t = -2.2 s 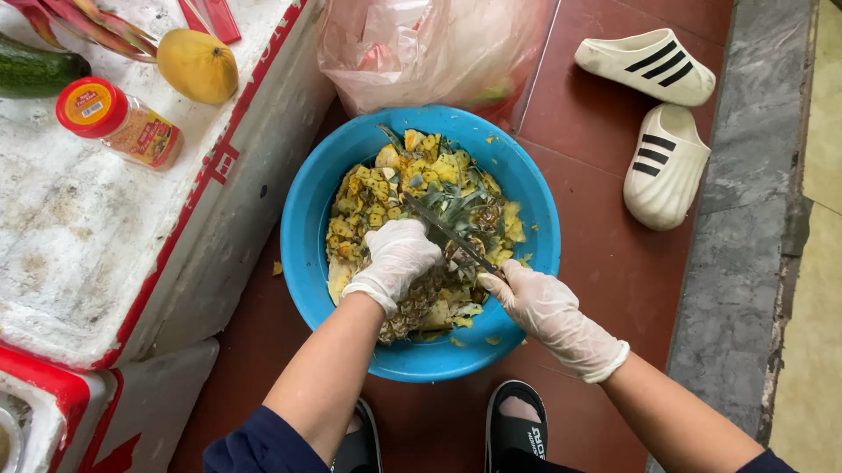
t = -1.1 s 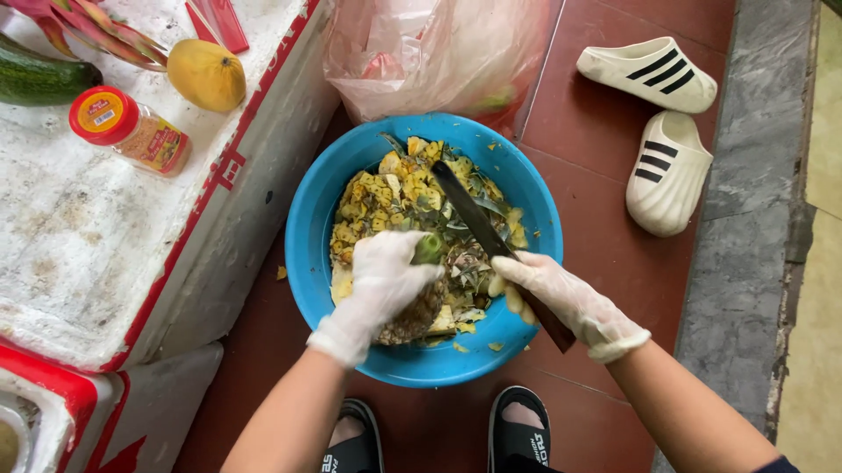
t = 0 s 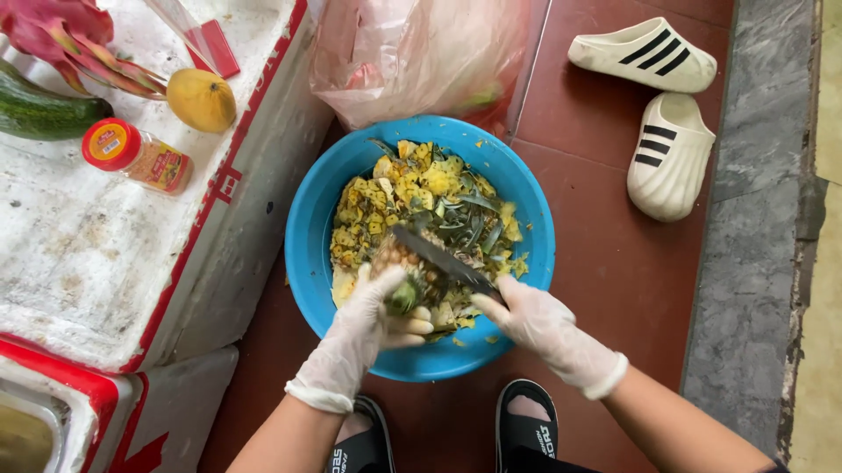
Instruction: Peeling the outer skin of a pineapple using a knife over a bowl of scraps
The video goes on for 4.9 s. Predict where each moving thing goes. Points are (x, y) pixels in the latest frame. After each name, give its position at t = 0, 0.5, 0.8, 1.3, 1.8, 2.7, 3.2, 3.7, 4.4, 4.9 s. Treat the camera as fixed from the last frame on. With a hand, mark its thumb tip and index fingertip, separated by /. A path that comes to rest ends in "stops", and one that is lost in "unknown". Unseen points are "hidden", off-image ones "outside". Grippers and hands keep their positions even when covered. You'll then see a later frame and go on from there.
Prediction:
pineapple: (410, 267) (405, 275) (421, 257) (423, 245) (425, 244) (423, 259) (425, 250) (423, 253) (426, 266) (421, 270)
knife with dark blade: (454, 268) (491, 276) (451, 286) (456, 270) (451, 263) (447, 226) (456, 268) (423, 240) (437, 247) (431, 236)
left hand: (402, 266)/(365, 265) (416, 311)/(376, 281) (445, 302)/(399, 267) (448, 287)/(406, 265) (446, 285)/(395, 248) (438, 313)/(381, 251) (438, 315)/(381, 252) (436, 313)/(380, 249) (437, 322)/(385, 254) (425, 327)/(377, 257)
right hand: (469, 294)/(497, 301) (515, 306)/(514, 327) (478, 317)/(501, 310) (476, 300)/(518, 296) (469, 294)/(514, 289) (452, 226)/(478, 265) (483, 296)/(517, 297) (437, 252)/(479, 262) (454, 266)/(493, 279) (446, 251)/(484, 271)

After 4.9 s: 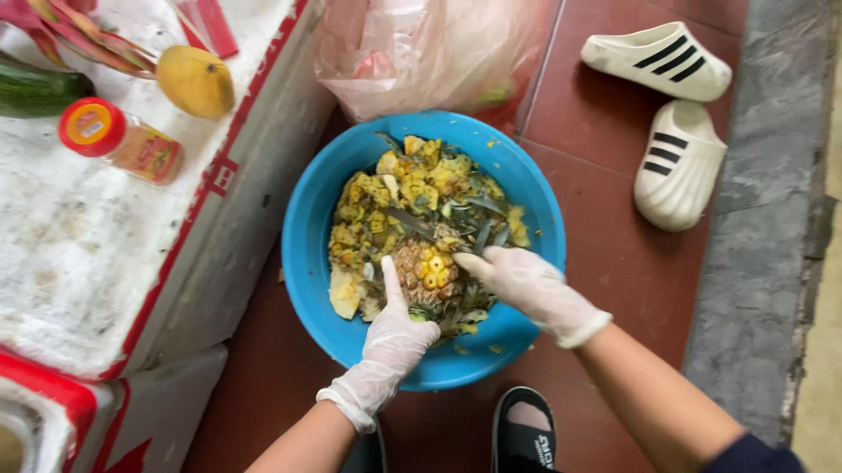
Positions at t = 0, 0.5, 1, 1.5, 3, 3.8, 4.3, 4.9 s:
pineapple: (426, 273) (431, 280) (430, 258) (428, 260) (425, 281) (419, 253) stops
knife with dark blade: (437, 238) (472, 242) (448, 292) (426, 264) (447, 235) (445, 286) (430, 266) (437, 253)
left hand: (430, 334)/(380, 257) (415, 351)/(382, 260) (434, 311)/(414, 294) (443, 313)/(393, 292) (430, 342)/(375, 296) (432, 302)/(410, 294) (425, 286)/(399, 270) (426, 299)/(370, 259)
right hand: (453, 254)/(489, 275) (474, 228)/(483, 289) (476, 321)/(511, 313) (444, 286)/(489, 289) (456, 237)/(484, 284) (474, 317)/(496, 309) (458, 295)/(495, 289) (464, 274)/(488, 295)

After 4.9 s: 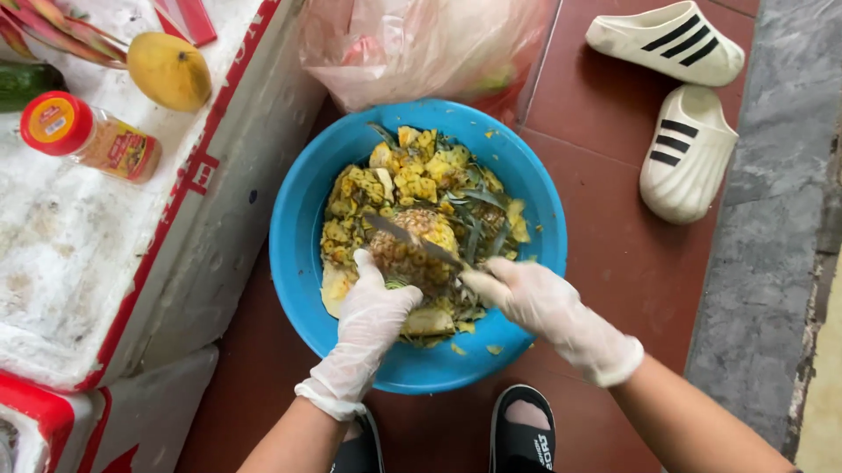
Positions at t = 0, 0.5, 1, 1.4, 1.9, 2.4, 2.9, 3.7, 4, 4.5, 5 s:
pineapple: (413, 248) (414, 246) (412, 253) (409, 262) (409, 271) (405, 274) (408, 271) (412, 250) (407, 256) (406, 261) (407, 271)
knife with dark blade: (432, 250) (435, 260) (438, 256) (432, 240) (435, 227) (435, 241) (454, 230) (407, 258) (405, 250) (411, 225) (426, 221)
left hand: (420, 299)/(362, 257) (420, 298)/(358, 250) (420, 305)/(356, 258) (416, 312)/(358, 263) (407, 331)/(352, 268) (404, 331)/(349, 269) (408, 315)/(397, 303) (424, 306)/(374, 274) (426, 309)/(361, 272) (415, 315)/(361, 273) (411, 341)/(350, 275)
right hand: (460, 272)/(486, 292) (465, 289)/(500, 298) (460, 284)/(490, 288) (447, 250)/(480, 271) (448, 236)/(469, 272) (453, 253)/(486, 286) (460, 222)/(468, 280) (431, 284)/(470, 290) (433, 263)/(474, 273) (427, 245)/(460, 258) (436, 235)/(463, 259)

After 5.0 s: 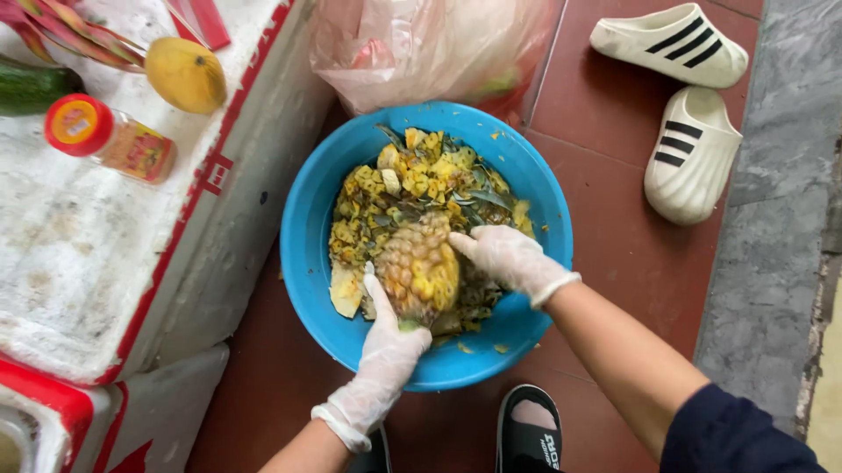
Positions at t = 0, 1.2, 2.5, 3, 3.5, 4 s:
knife with dark blade: (437, 221) (430, 259) (477, 246) (435, 233) (434, 225) (482, 237)
left hand: (423, 338)/(362, 273) (437, 305)/(378, 279) (425, 334)/(369, 290) (424, 339)/(367, 290) (426, 338)/(368, 288) (424, 310)/(392, 275)
right hand: (446, 234)/(473, 258) (456, 283)/(495, 288) (477, 253)/(502, 287) (451, 245)/(483, 270) (445, 232)/(468, 260) (486, 246)/(501, 287)

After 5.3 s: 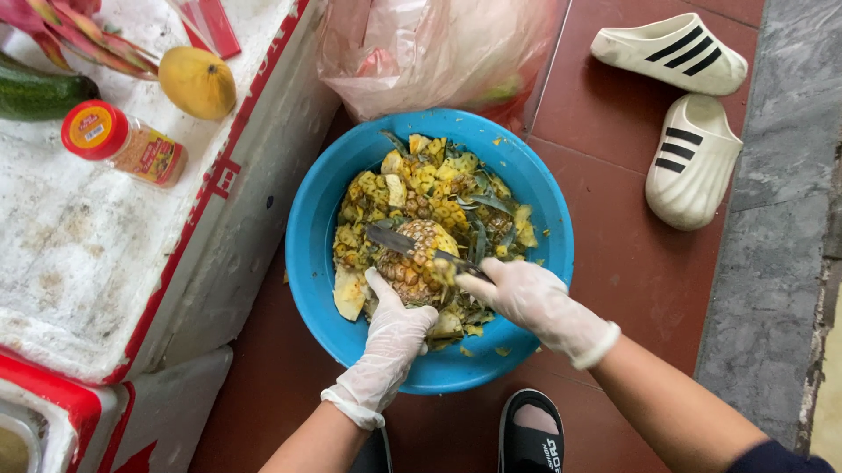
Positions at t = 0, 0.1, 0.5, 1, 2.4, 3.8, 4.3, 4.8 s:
pineapple: (417, 263) (418, 265) (422, 267) (416, 277) (413, 272) (409, 260) (410, 273) (407, 280)
knife with dark blade: (434, 255) (428, 246) (448, 254) (446, 249) (513, 253) (429, 262) (440, 263) (426, 240)
left hand: (432, 318)/(371, 276) (435, 320)/(372, 274) (430, 317)/(363, 272) (426, 327)/(362, 277) (417, 313)/(395, 285) (419, 311)/(359, 274) (421, 322)/(357, 275) (416, 333)/(356, 277)
right hand: (497, 294)/(484, 286) (448, 267)/(483, 279) (472, 278)/(503, 289) (469, 266)/(482, 298) (501, 244)/(502, 289) (481, 300)/(490, 291) (504, 308)/(467, 292) (441, 256)/(459, 283)

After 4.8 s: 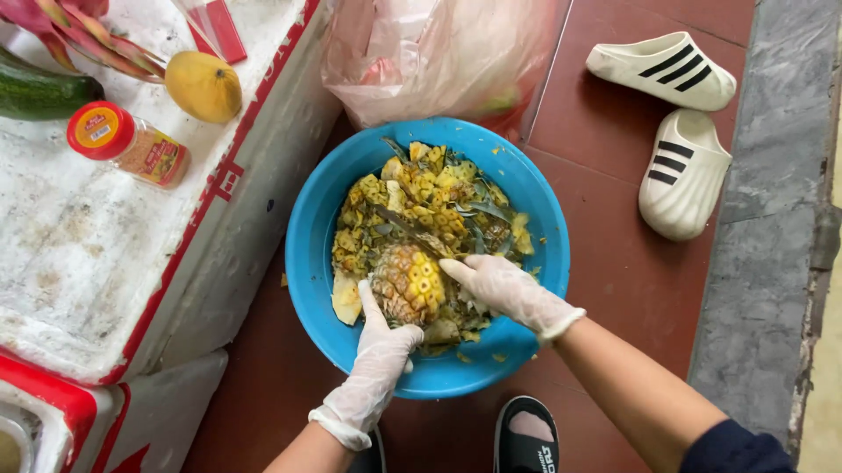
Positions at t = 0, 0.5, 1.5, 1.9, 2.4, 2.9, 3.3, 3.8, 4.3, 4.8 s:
pineapple: (408, 284) (411, 285) (411, 269) (412, 271) (409, 276) (408, 282) (412, 278) (414, 262) stops
knife with dark blade: (428, 244) (434, 242) (431, 247) (426, 261) (432, 257) (430, 249) (469, 240) (439, 295) (430, 271) (417, 244)
left hand: (416, 336)/(357, 280) (413, 346)/(359, 282) (426, 315)/(361, 290) (426, 328)/(358, 292) (420, 332)/(362, 293) (411, 345)/(359, 290) (419, 322)/(396, 301) (422, 311)/(400, 278) (424, 315)/(367, 275) (426, 311)/(369, 270)
right hand: (442, 260)/(459, 288) (443, 250)/(465, 295) (451, 268)/(485, 286) (448, 287)/(486, 302) (453, 283)/(490, 295) (450, 266)/(486, 290) (478, 230)/(478, 284) (475, 327)/(503, 320) (458, 297)/(495, 300) (439, 268)/(471, 279)

